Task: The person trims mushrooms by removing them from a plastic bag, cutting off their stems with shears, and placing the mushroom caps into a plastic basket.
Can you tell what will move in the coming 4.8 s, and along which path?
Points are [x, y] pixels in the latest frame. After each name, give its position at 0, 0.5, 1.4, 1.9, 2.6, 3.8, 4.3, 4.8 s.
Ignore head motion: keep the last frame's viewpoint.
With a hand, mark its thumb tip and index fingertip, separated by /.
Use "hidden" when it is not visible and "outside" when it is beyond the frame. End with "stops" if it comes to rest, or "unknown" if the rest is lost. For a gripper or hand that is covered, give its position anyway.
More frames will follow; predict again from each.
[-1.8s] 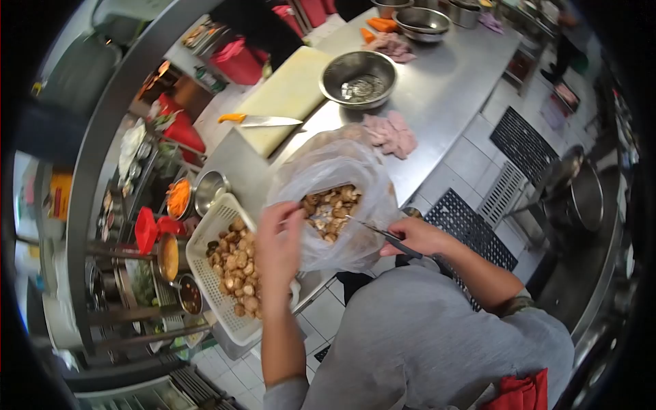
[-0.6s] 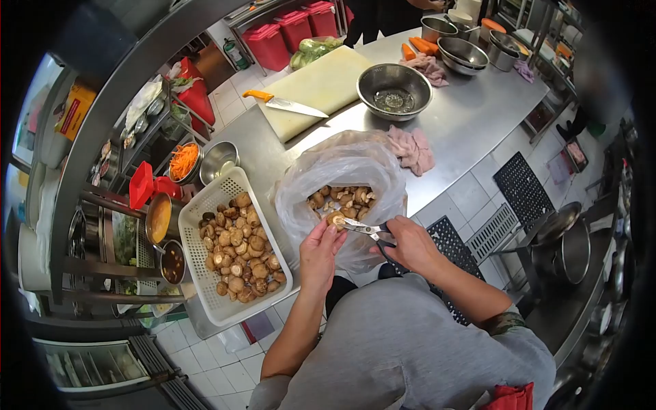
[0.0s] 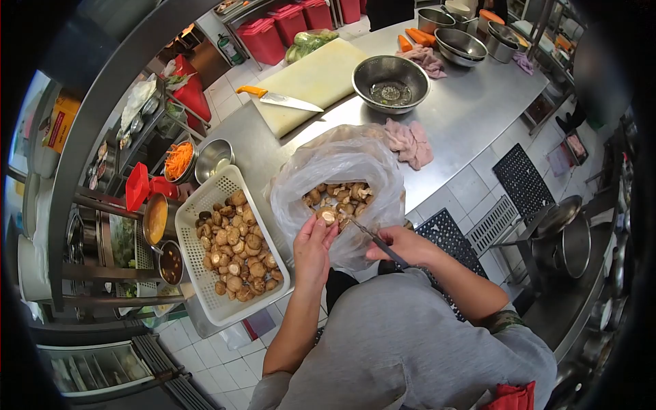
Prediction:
black-handled kitchen shears: [376, 241] [367, 240] [393, 237] [362, 228] [361, 227] [360, 237] [359, 243] [374, 160]
brown shiitake mushroom: hidden hidden hidden [329, 219] [328, 214] [321, 213] [305, 216] hidden
left hand: [320, 220]/[325, 211] [321, 223]/[323, 213] [328, 183]/[320, 183] [323, 224]/[322, 215] [323, 218]/[320, 212] [313, 221]/[310, 212] [295, 224]/[293, 215] [304, 200]/[282, 178]
right hand: [365, 255]/[379, 253] [364, 259]/[383, 250] [385, 256]/[399, 252] [368, 249]/[386, 231] [361, 252]/[383, 236] [355, 260]/[370, 249] [355, 262]/[374, 254] [370, 169]/[387, 166]

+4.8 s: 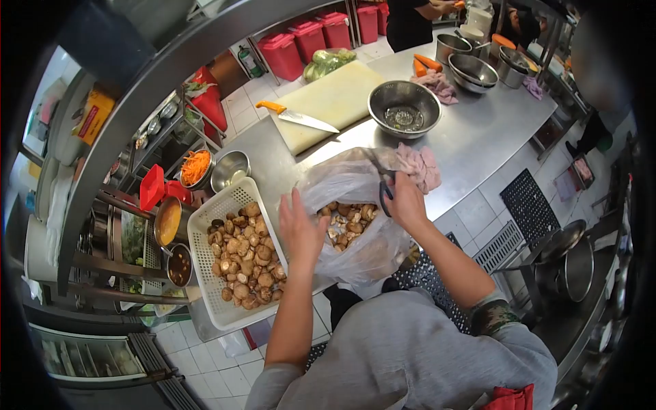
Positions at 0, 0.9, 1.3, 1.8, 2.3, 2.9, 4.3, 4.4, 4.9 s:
black-handled kitchen shears: [384, 182] [423, 88] [416, 144] [417, 148] [381, 173] [374, 199] [377, 135] [380, 129] [377, 110]
translucent plastic bag of mushrooms: [352, 215] [349, 148] [342, 188] [354, 182] [328, 204] [325, 208] [338, 183] stops
left hand: [317, 216]/[297, 194] [288, 194]/[288, 169] [335, 241]/[327, 224] [323, 190]/[297, 171] [280, 186]/[293, 190] [307, 203]/[323, 221] [351, 186]/[342, 143] [362, 206]/[356, 174] [343, 190]/[328, 171]
right hand: [381, 191]/[397, 188] [398, 93]/[402, 95] [398, 146]/[401, 143] [404, 162]/[421, 161] [370, 175]/[368, 180] [354, 201]/[366, 197] [368, 144]/[368, 148] [370, 136]/[373, 139] [379, 125]/[384, 122]

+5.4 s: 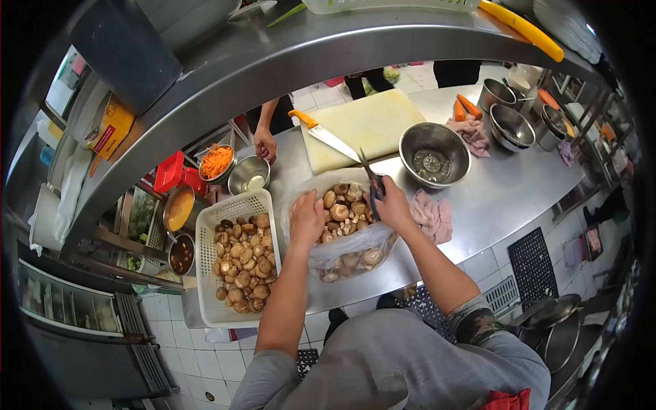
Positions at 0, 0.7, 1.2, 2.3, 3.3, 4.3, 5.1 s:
black-handled kitchen shears: [373, 181] [366, 257] [346, 267] [347, 272] [336, 281] [354, 278] [338, 267]
brown shiitake mushroom: hidden [321, 239] [322, 246] [325, 250] [312, 252] hidden hidden
left hand: [321, 203]/[316, 192] [316, 241]/[317, 238] [310, 247]/[319, 243] [316, 247]/[323, 248] [300, 253]/[307, 245] [339, 219]/[333, 205] [310, 257]/[305, 237]
right hand: [370, 194]/[380, 188] [365, 273]/[383, 265] [341, 288]/[363, 277] [337, 288]/[360, 286] [322, 295]/[343, 297] [340, 291]/[357, 296] [332, 286]/[355, 277]

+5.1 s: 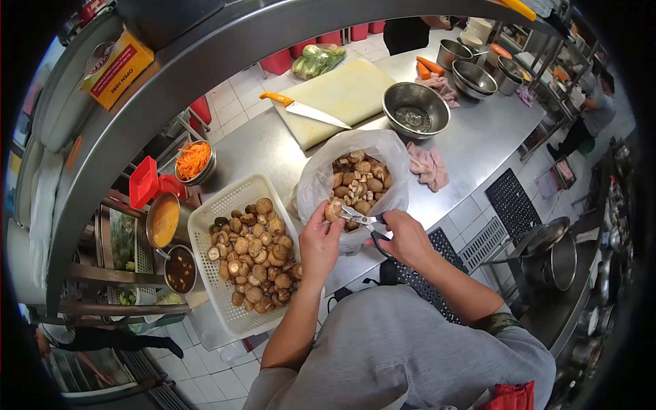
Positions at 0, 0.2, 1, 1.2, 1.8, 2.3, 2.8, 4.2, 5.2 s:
black-handled kitchen shears: [369, 222] [365, 225] [367, 231] [375, 230] [364, 248] [377, 248] [385, 239] [371, 227] [376, 239]
brown shiitake mushroom: [334, 210] [334, 215] [335, 213] [329, 211] [324, 223] hidden hidden hidden hidden
left hand: [340, 220]/[326, 202] [340, 223]/[329, 206] [339, 221]/[328, 205] [332, 217]/[322, 203] [323, 229]/[315, 213] [263, 234]/[245, 223] [336, 204]/[332, 209] [333, 209]/[337, 211] [328, 203]/[330, 197]
right hand: [369, 244]/[388, 228] [365, 247]/[386, 229] [359, 248]/[382, 242] [365, 238]/[370, 248] [353, 263]/[371, 259] [367, 261]/[381, 263] [376, 260]/[397, 254] [362, 246]/[383, 242] [366, 257]/[380, 254]

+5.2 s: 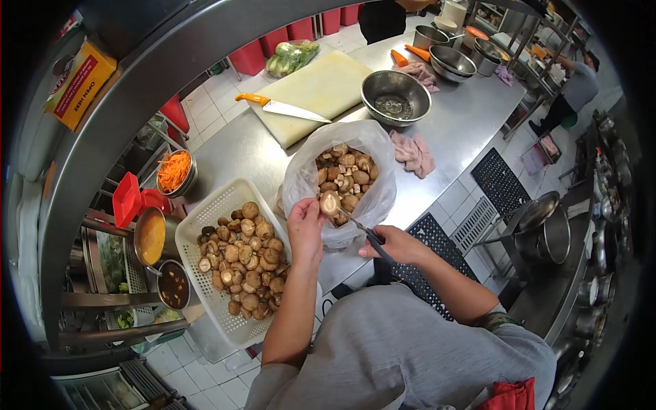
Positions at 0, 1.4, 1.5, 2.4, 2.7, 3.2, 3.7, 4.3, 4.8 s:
black-handled kitchen shears: [368, 233] [349, 234] [350, 235] [396, 228] [389, 225] [365, 225] [366, 222] [368, 235] [357, 243]
brown shiitake mushroom: [330, 203] [312, 209] [311, 211] hidden hidden hidden hidden hidden hidden
brown shiitake mushroom: hidden hidden hidden hidden [343, 178] [328, 204] [334, 206] [320, 208] [317, 218]
left hand: [314, 201]/[316, 195] [305, 215]/[304, 209] [302, 216]/[302, 210] [347, 192]/[351, 181] [345, 188]/[345, 170] [327, 210]/[325, 190] [329, 216]/[328, 200] [312, 213]/[315, 202] [309, 223]/[309, 211]
right hand: [360, 252]/[374, 248] [341, 254]/[362, 248] [342, 253]/[363, 248] [385, 241]/[396, 243] [379, 240]/[393, 240] [360, 247]/[382, 238] [362, 245]/[384, 232] [352, 244]/[368, 246] [346, 259]/[365, 255]

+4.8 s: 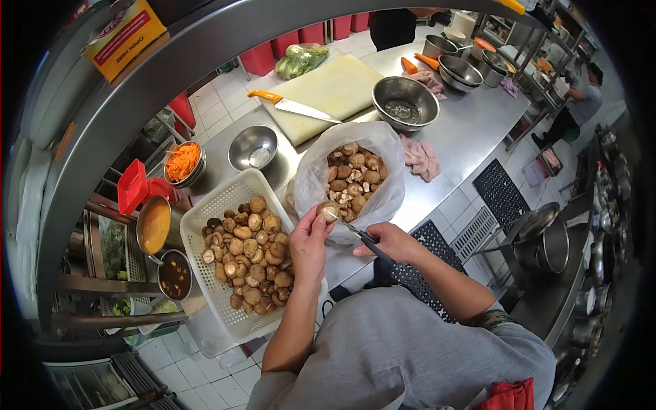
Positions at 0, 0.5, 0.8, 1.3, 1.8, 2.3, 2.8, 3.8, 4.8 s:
black-handled kitchen shears: [365, 239] [383, 241] [377, 237] [388, 218] [365, 218] [375, 221] [366, 236] [388, 234] [360, 230]
brown shiitake mushroom: [328, 212] [240, 235] hidden hidden hidden hidden hidden hidden hidden
brown shiitake mushroom: hidden hidden hidden [358, 194] [335, 204] [333, 198] [328, 212] hidden hidden
left hand: [320, 216]/[319, 206] [248, 234]/[235, 227] [332, 173]/[334, 166] [349, 205]/[353, 193] [338, 216]/[325, 199] [333, 207]/[320, 191] [326, 225]/[317, 201] [337, 186]/[338, 176] [330, 220]/[320, 201]
right hand: [354, 254]/[372, 251] [374, 256]/[389, 257] [371, 254]/[383, 250] [385, 243]/[403, 232] [358, 240]/[381, 229] [365, 228]/[372, 240] [356, 253]/[365, 247] [377, 250]/[391, 250] [354, 245]/[374, 241]

